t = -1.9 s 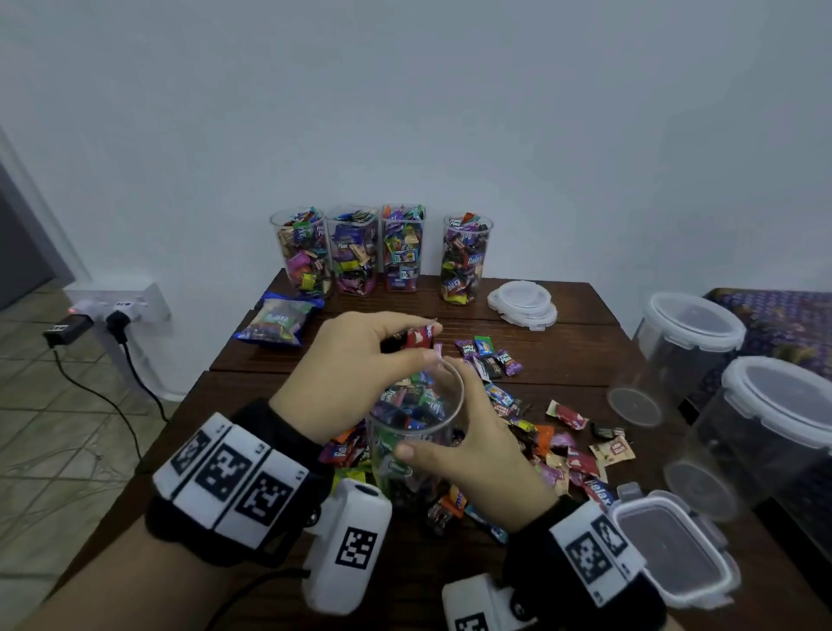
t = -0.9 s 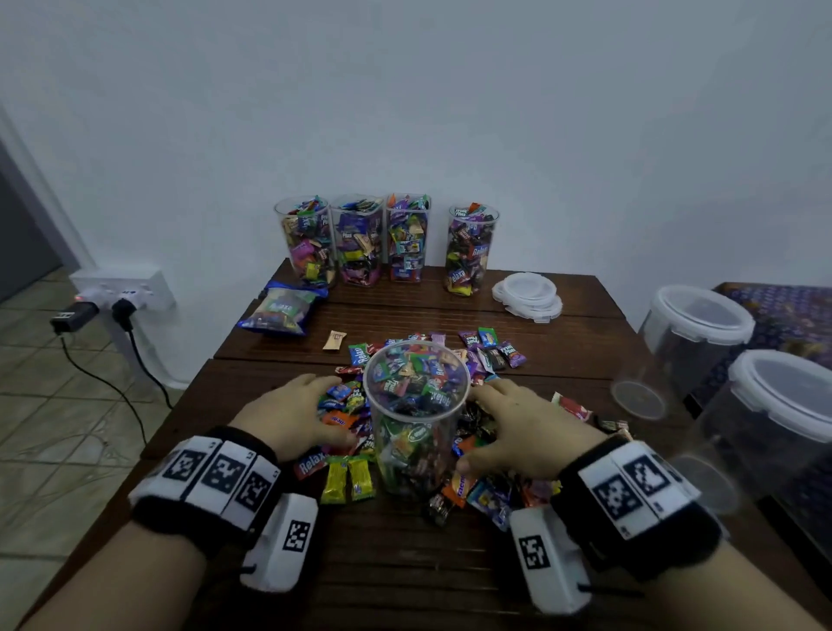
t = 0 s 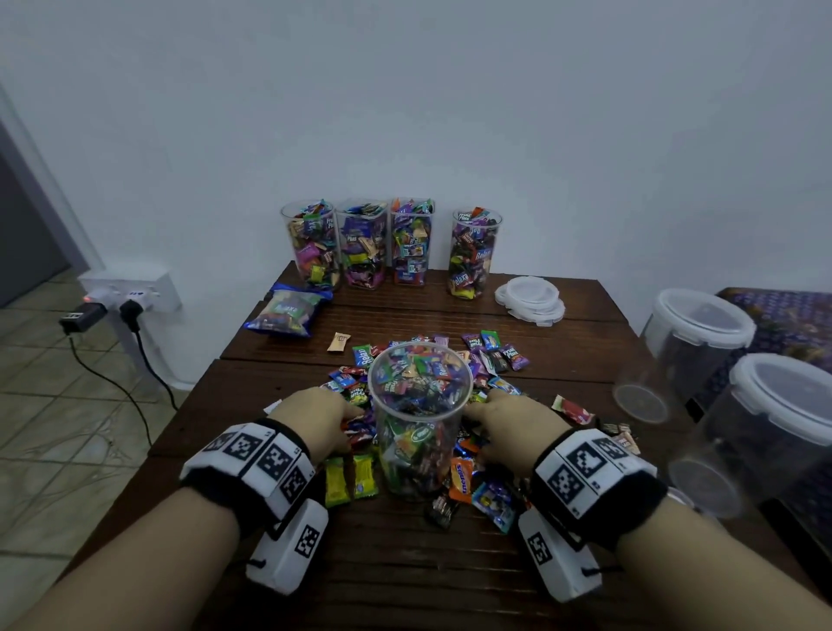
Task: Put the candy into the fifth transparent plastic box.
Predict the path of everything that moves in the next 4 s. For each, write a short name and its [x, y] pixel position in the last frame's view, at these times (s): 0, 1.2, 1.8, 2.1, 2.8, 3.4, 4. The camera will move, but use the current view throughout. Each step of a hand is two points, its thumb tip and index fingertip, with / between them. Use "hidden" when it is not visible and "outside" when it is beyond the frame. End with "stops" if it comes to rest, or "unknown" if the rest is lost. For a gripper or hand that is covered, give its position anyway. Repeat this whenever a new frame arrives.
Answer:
handful of candies with red and blue wrappers: [351, 422] [338, 341] [351, 312] [352, 316] [396, 330] [416, 403] [416, 403]
handful of candies with green and brown wrappers: [476, 424] [489, 339] [413, 324] [408, 355] hidden hidden hidden
left hand: [348, 438]/[369, 408] [353, 346]/[329, 365] [368, 314]/[346, 336] [369, 318]/[352, 332] [419, 337]/[414, 355] [423, 339]/[433, 324] [367, 306]/[368, 310]
right hand: [478, 452]/[455, 410] [490, 352]/[492, 367] [411, 348]/[413, 354] [404, 364]/[399, 356] [396, 440]/[428, 353] [407, 438]/[438, 356] [480, 366]/[491, 326]

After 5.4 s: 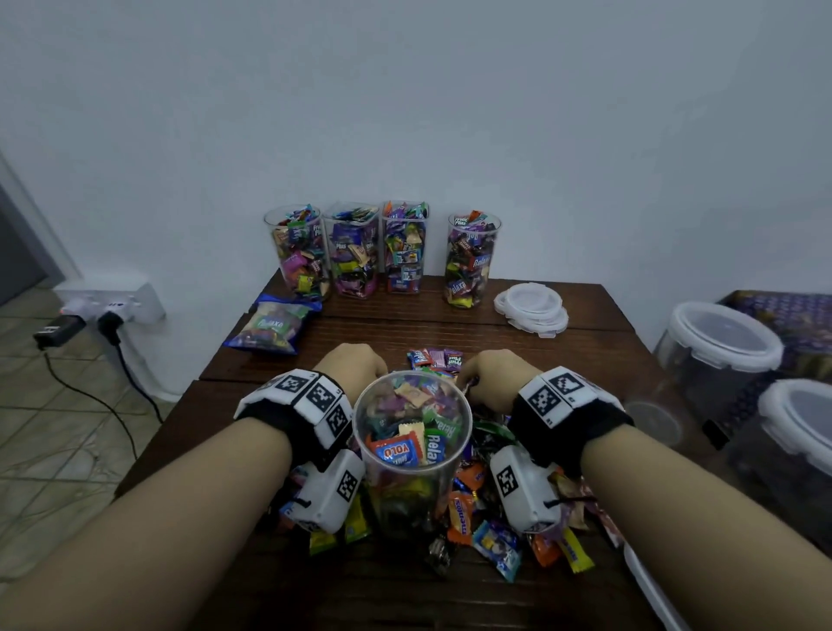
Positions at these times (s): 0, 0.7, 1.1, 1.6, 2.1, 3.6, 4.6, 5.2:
handful of wrapped candies: [374, 368] [362, 354] [362, 361] [378, 360] [424, 395] hidden hidden hidden
handful of candies with blue and purple wrappers: [468, 381] [479, 349] [416, 369] hidden hidden hidden hidden hidden
handful of candies with pink wrappers: hidden hidden hidden hidden hidden hidden [340, 398] [322, 335]
handful of candies with dark and white wrappers: hidden hidden hidden hidden hidden hidden [487, 415] [488, 346]
left hand: [384, 388]/[384, 392] [372, 330]/[379, 333] [374, 330]/[383, 332] [394, 325]/[405, 324] [426, 373]/[441, 374] [358, 477]/[355, 382] [348, 400]/[347, 400] [348, 334]/[350, 332]
right hand: [469, 391]/[454, 391] [477, 349]/[457, 341] [418, 375]/[386, 361] [443, 386]/[438, 354] [397, 488]/[433, 405] [476, 498]/[456, 393] [490, 419]/[465, 410] [492, 345]/[464, 326]

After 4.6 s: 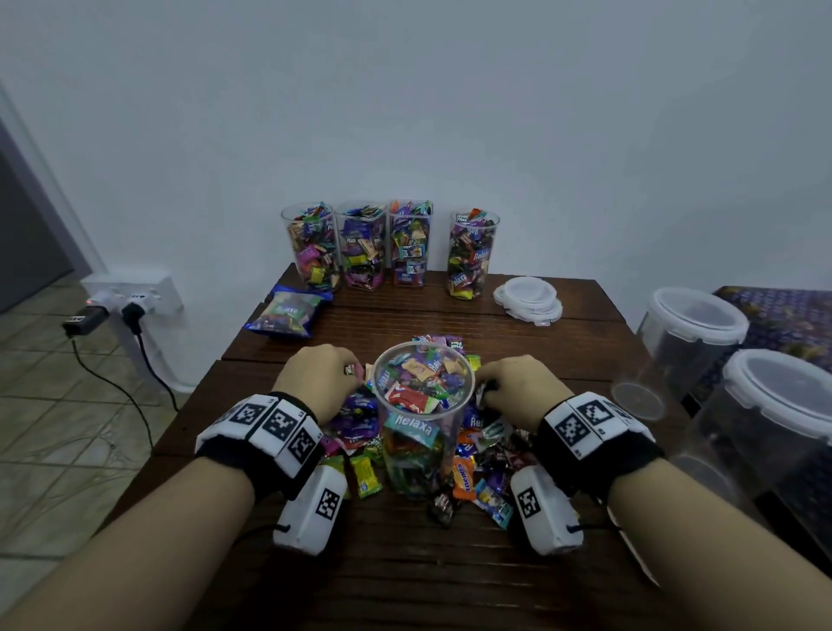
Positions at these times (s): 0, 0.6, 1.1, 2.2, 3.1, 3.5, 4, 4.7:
handful of candies with pink wrappers: [352, 371] [340, 307] [366, 299] [426, 354] hidden hidden hidden hidden
handful of candies with dark and white wrappers: [485, 388] [484, 316] [424, 355] hidden hidden hidden hidden hidden
left hand: [360, 372]/[359, 373] [362, 306]/[364, 304] [396, 295]/[398, 290] [459, 358]/[470, 327] [390, 382]/[367, 351] [394, 401]/[379, 362] [385, 393]/[380, 400] [383, 377]/[375, 387]
right hand: [487, 391]/[465, 384] [487, 315]/[463, 299] [430, 356]/[397, 321] [411, 436]/[432, 353] [443, 357]/[458, 316] [419, 357]/[422, 333] [430, 379]/[431, 370] [467, 372]/[460, 371]

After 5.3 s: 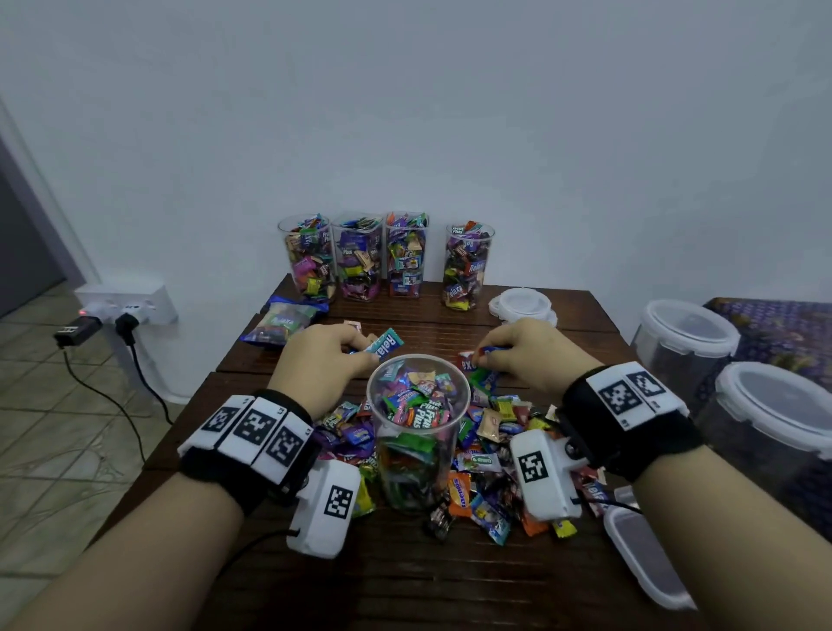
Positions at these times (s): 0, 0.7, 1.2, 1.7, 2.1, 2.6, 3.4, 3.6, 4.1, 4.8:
handful of candies with teal Relaxa wrapper: [377, 342] [374, 321] [375, 324] [427, 329] [433, 385] [419, 394] hidden hidden hidden hidden
handful of candies with red and green wrappers: [480, 364] [417, 358] [419, 391] hidden hidden hidden hidden hidden hidden hidden
handful of candies with purple Relaxa wrapper: hidden hidden hidden hidden hidden hidden hidden [365, 429] [358, 413] [356, 383]
handful of candies with pale wrappers: hidden hidden hidden hidden hidden hidden hidden [467, 431] [476, 412] [471, 427]
left hand: [377, 350]/[371, 355] [374, 331]/[371, 334] [374, 335]/[373, 338] [425, 346]/[427, 346] [436, 372]/[444, 368] [399, 329]/[415, 329] [361, 472]/[371, 414] [361, 446]/[363, 438] [368, 424]/[351, 427] [373, 386]/[350, 408]
right hand: [476, 353]/[476, 361] [416, 352]/[403, 353] [431, 353]/[425, 325] [401, 443]/[428, 365] [402, 441]/[423, 363] [404, 442]/[424, 368] [468, 482]/[438, 414] [466, 458]/[444, 421] [488, 418]/[477, 422] [469, 443]/[450, 421]

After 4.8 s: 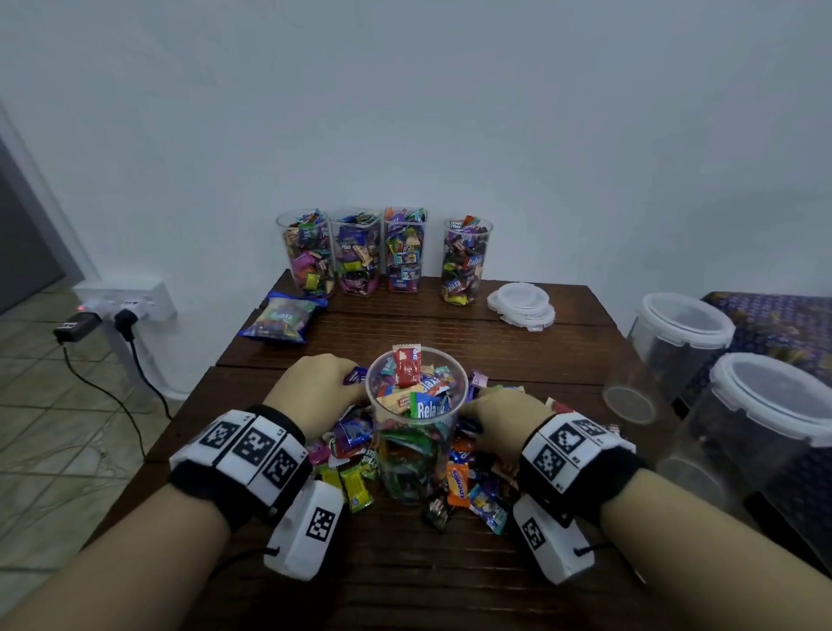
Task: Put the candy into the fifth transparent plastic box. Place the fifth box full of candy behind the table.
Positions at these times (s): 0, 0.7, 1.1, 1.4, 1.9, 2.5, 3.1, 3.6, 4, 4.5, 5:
open clear plastic container with candy: [415, 424] [415, 424] [415, 424] [415, 424] [415, 424] [415, 423] [419, 427] [416, 423] [418, 424] [413, 352] [407, 299]
handful of candies with purple Relaxa wrapper: [355, 376] [351, 339] [358, 327] [354, 329] [366, 322] [428, 364] [445, 383] [438, 375] hidden hidden hidden
handful of candies with pale wrappers: [469, 419] [479, 353] [416, 344] [415, 364] hidden hidden hidden hidden hidden hidden hidden
left hand: [372, 379]/[349, 400] [371, 339]/[353, 361] [376, 327]/[356, 357] [374, 329]/[360, 354] [390, 323]/[385, 339] [430, 336]/[438, 314] [447, 371]/[448, 365] [438, 365]/[421, 313] [459, 432]/[399, 315] [445, 332]/[384, 253] [435, 270]/[376, 227]
right hand: [467, 435]/[449, 413] [485, 344]/[477, 345] [425, 336]/[410, 333] [413, 349]/[397, 324] [435, 373]/[448, 311] [403, 439]/[426, 361] [405, 437]/[428, 360] [439, 484]/[473, 420] [443, 502]/[471, 442] [443, 504]/[468, 443] [433, 498]/[470, 442]

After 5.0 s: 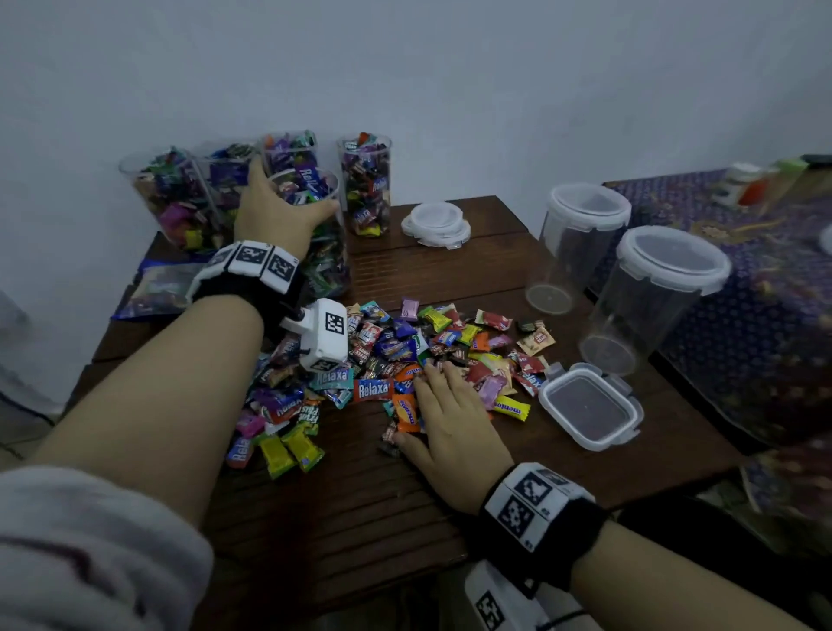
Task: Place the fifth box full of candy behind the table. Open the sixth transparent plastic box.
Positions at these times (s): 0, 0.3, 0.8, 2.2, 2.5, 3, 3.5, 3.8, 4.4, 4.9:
open clear plastic container with candy: [313, 237] [330, 232] [324, 222] stops
empty clear container with white lid: [573, 247] [573, 247] [573, 247] [584, 245] [560, 231] [478, 257] [352, 339] [346, 365] [345, 373] [347, 375]
left hand: [337, 197]/[253, 156] [348, 189]/[272, 154] [346, 183]/[277, 137] [613, 250]/[555, 214] [574, 232]/[527, 204] [506, 256]/[451, 201] [375, 350]/[327, 264] [367, 383]/[324, 288] [360, 407]/[328, 308] [362, 402]/[330, 311]
right hand: [385, 434]/[411, 371] [390, 428]/[412, 372] [396, 430]/[411, 368] [529, 433]/[543, 413] [528, 433]/[541, 409] [504, 416]/[508, 348] [398, 259]/[402, 253] [357, 251]/[354, 284] [326, 274]/[341, 304] [367, 283]/[374, 334]

